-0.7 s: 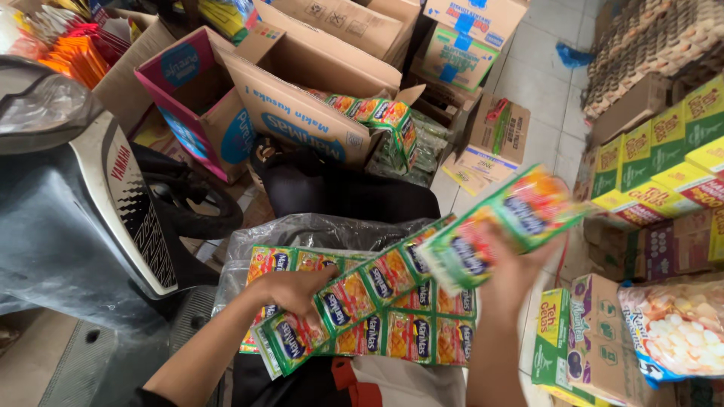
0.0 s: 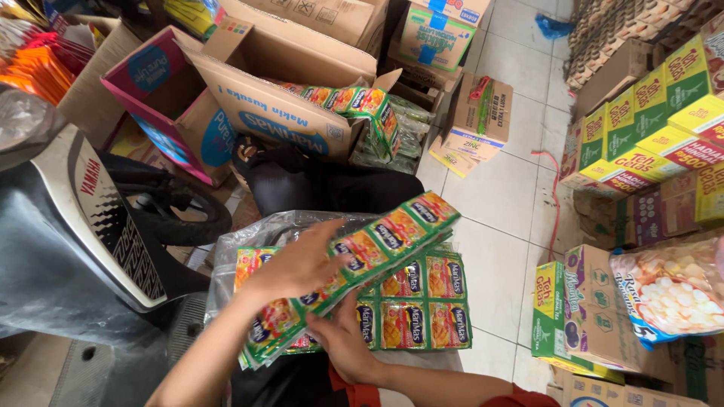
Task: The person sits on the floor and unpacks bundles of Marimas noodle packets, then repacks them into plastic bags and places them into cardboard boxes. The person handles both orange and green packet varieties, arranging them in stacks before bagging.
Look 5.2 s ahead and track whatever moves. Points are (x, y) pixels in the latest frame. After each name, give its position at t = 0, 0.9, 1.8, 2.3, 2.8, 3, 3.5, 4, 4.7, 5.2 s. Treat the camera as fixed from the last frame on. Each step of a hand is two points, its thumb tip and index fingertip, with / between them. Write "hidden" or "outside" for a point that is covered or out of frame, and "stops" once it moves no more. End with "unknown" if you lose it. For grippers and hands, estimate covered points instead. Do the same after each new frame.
bundle of green Marimas sachet strips: (353, 266) (335, 260) (377, 273) (383, 269) (381, 269) (381, 272) (381, 271) (369, 275) (347, 279) (341, 272)
left hand: (346, 260)/(339, 220) (434, 251)/(428, 188) (430, 257)/(409, 167) (416, 285)/(401, 179) (418, 286)/(405, 189) (413, 274)/(398, 188) (403, 295)/(399, 203) (438, 340)/(420, 246) (432, 300)/(368, 226) (414, 272)/(390, 231)
right hand: (313, 317)/(342, 272) (337, 343)/(331, 316) (436, 255)/(442, 183) (424, 278)/(419, 198) (426, 276)/(440, 185) (423, 260)/(437, 180) (438, 222)/(438, 189) (447, 218)/(444, 193) (423, 234)/(422, 206) (412, 270)/(417, 213)

